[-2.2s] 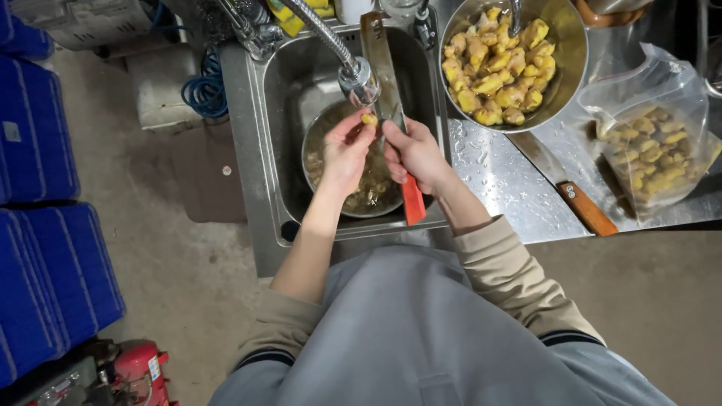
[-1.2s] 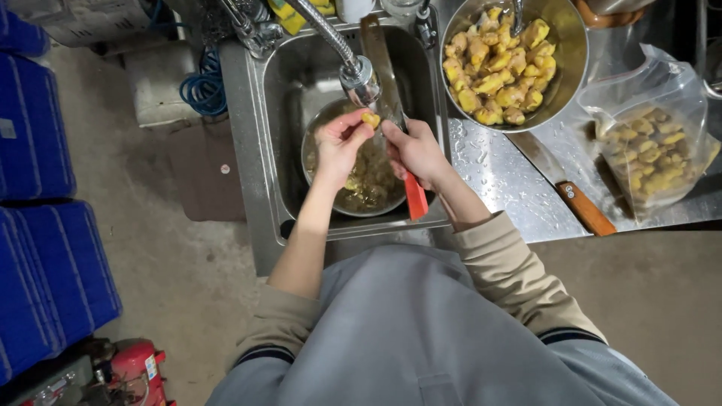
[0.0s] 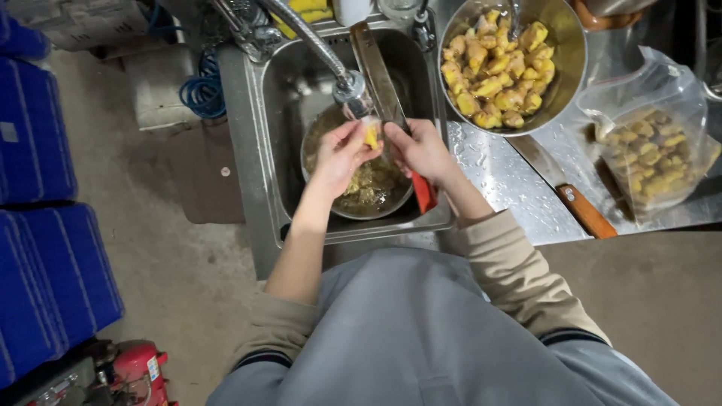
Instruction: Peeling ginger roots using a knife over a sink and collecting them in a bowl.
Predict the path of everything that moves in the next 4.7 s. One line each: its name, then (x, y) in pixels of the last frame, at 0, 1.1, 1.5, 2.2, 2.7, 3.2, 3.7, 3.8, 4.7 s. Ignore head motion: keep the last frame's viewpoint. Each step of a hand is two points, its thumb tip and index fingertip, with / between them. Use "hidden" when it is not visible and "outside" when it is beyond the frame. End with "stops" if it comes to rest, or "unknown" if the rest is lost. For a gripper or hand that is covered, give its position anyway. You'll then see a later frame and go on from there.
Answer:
red-handled knife: (394, 117) (384, 122) (388, 124) (383, 130) (366, 227) (388, 222) (413, 192) (411, 186) (404, 134)
small ginger piece: (371, 135) (363, 131) (360, 130) (357, 126) (379, 122) hidden hidden hidden hidden
handful of ginger bits: hidden hidden hidden hidden hidden hidden hidden (339, 151) (363, 148)
left hand: (365, 124)/(371, 119) (357, 113)/(368, 122) (350, 120)/(357, 133) (349, 112)/(351, 123) (394, 116)/(392, 111) (412, 106)/(420, 101) (359, 163)/(364, 149) (361, 170)/(363, 152) (359, 121)/(365, 122)
right hand: (387, 123)/(392, 151) (376, 127)/(373, 145) (381, 122)/(380, 143) (375, 128)/(373, 140) (350, 198)/(349, 190) (377, 190)/(374, 176) (403, 188)/(403, 177) (404, 189)/(402, 179) (381, 153)/(390, 140)

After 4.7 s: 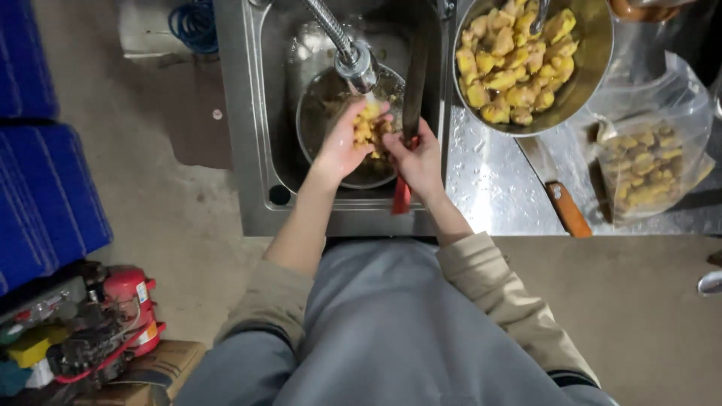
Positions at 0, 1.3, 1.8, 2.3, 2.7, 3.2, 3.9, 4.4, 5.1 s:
red-handled knife: (412, 118) (401, 168) (420, 202) (443, 217) (480, 168) (473, 159) (407, 228) (385, 202) (372, 183)
left hand: (368, 98)/(374, 99) (282, 32)/(282, 0) (301, 77)/(286, 29) outside (313, 129)/(313, 111) (312, 142)/(299, 100) (311, 137)/(315, 113) (314, 135)/(309, 102) (316, 142)/(305, 102)
right hand: (386, 135)/(396, 122) (378, 155)/(391, 154) (414, 198)/(407, 193) (445, 202)/(440, 198) (494, 138)/(497, 151) (498, 112)/(505, 121) (404, 239)/(416, 220) (372, 183)/(384, 164) (361, 193)/(371, 169)

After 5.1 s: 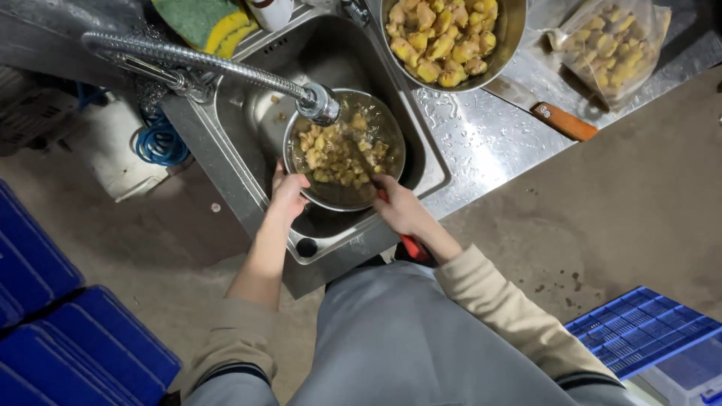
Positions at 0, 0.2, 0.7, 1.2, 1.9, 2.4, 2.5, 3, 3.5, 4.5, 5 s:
red-handled knife: (378, 189) (407, 208) (434, 212) (501, 158) (489, 102) (514, 88) (511, 113) (576, 140) (632, 116) (532, 153) (571, 136)
steel bowl of ginger in water: (344, 150) (344, 151) (342, 151) (341, 152) (343, 156) (328, 173) (330, 183) (370, 185) (460, 150) (481, 141) (481, 141)
steel bowl of peeled ginger: (452, 28) (452, 28) (452, 28) (452, 28) (454, 26) (438, 53) (441, 75) (532, 86) (594, 9) stops
left hand: (311, 182)/(283, 153) (311, 183)/(284, 154) (308, 186)/(286, 153) (307, 190)/(284, 154) (303, 201)/(287, 164) (297, 229)/(280, 211) (296, 238)/(276, 214) (329, 237)/(309, 208) (417, 200)/(401, 167) (492, 133)/(493, 105) (533, 140)/(536, 112)
right hand: (373, 203)/(370, 178) (397, 207)/(398, 183) (425, 205)/(427, 181) (475, 177)/(474, 192) (471, 69)/(469, 79) (461, 104)/(478, 85) (462, 127)/(477, 116) (529, 129)/(542, 130) (609, 131)/(595, 126) (546, 165)/(535, 148) (574, 157)/(541, 148)

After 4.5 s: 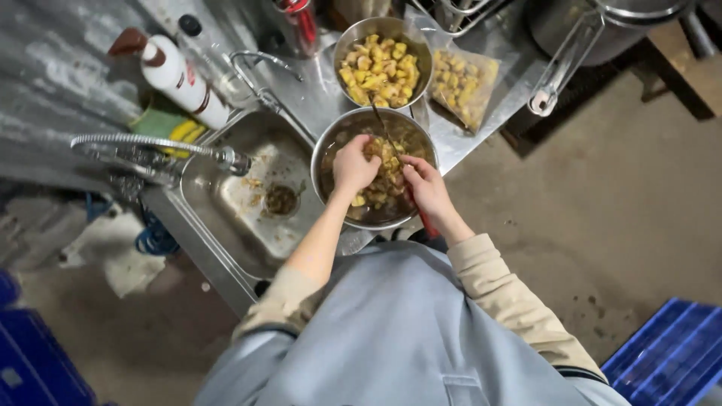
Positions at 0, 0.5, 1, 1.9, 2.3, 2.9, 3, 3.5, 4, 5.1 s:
red-handled knife: (398, 160) (397, 136) (396, 139) (397, 139) (394, 143) (397, 181) (396, 167) (400, 152) (397, 156) (384, 156)
knobby ginger chunk: hidden (375, 138) (368, 144) (375, 150) (373, 155) (362, 149) (364, 150) (374, 159) (374, 155) (365, 146)
left hand: (376, 156)/(371, 138) (373, 145)/(374, 128) (369, 151)/(360, 131) (374, 155)/(366, 140) (373, 161)/(363, 144) (363, 156)/(356, 138) (364, 155)/(359, 140) (371, 159)/(369, 147) (371, 161)/(366, 145) (358, 142)/(370, 154)
right hand: (408, 166)/(403, 157) (403, 149)/(383, 150) (398, 146)/(386, 160) (397, 147)/(393, 168) (394, 149)/(391, 168) (386, 176)/(387, 167) (394, 163)/(389, 163) (392, 149)/(393, 167) (390, 156)/(389, 168) (398, 162)/(385, 153)

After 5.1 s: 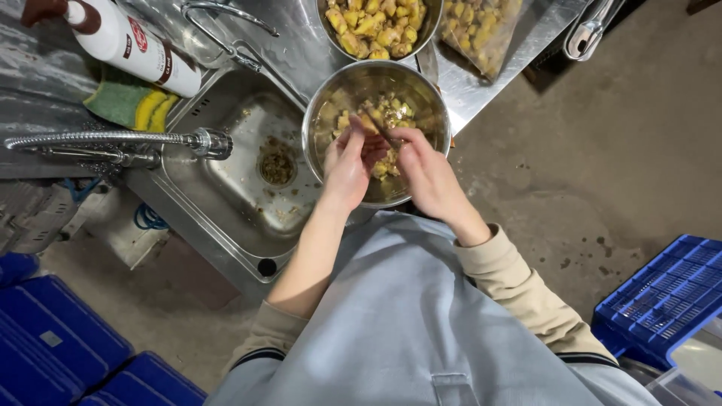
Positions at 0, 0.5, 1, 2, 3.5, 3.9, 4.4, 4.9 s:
red-handled knife: (389, 140) (379, 144) (400, 145) (407, 129) (389, 132) (389, 135) (404, 144) (397, 148)
left hand: (357, 118)/(372, 130) (367, 127)/(373, 127) (359, 117)/(370, 121) (342, 125)/(356, 110) (354, 100)/(373, 121) (352, 109)/(370, 122) (362, 142)/(359, 125) (346, 132)/(345, 125)
right hand: (407, 148)/(391, 133) (386, 159)/(382, 129) (407, 147)/(403, 133) (419, 129)/(408, 117) (392, 140)/(381, 126) (389, 140)/(380, 135) (397, 143)/(393, 146) (391, 161)/(395, 121)

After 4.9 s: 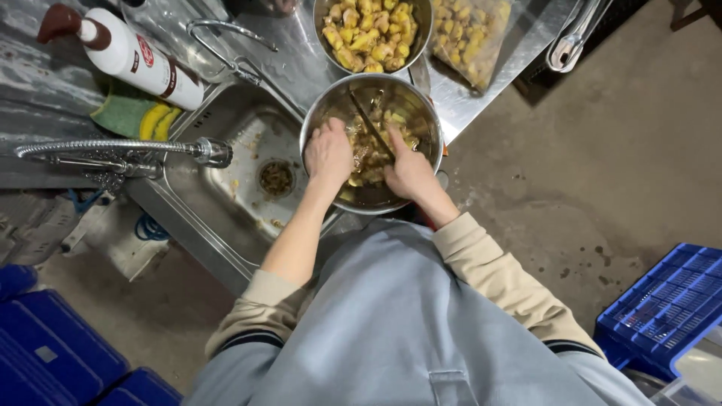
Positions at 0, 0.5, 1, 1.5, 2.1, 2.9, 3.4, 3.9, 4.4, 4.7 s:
red-handled knife: (390, 156) (390, 149) (396, 168) (396, 168) (396, 168) (392, 162) (394, 163) (416, 159) (430, 190) (375, 195)
steel bowl of peeled ginger: (372, 25) (372, 25) (369, 16) (322, 25) (310, 35) stops
thin gooseneck faucet spout: (226, 25) (226, 25) (226, 25) (226, 25) (226, 25) (223, 26) outside outside hidden hidden
left hand: (341, 140)/(340, 134) (362, 141)/(348, 141) (273, 87)/(275, 86) (246, 86)/(254, 87) (267, 79)/(267, 69) (297, 50)/(297, 37) outside (341, 131)/(339, 126) (389, 158)/(389, 135) (354, 205)/(346, 193)
right hand: (385, 168)/(388, 129) (389, 158)/(403, 154) (405, 50)/(409, 52) (376, 42)/(372, 42) (358, 20)/outside (385, 157)/(381, 135) (389, 156)/(386, 140) (421, 169)/(415, 143) (414, 172)/(414, 168) (398, 204)/(384, 181)

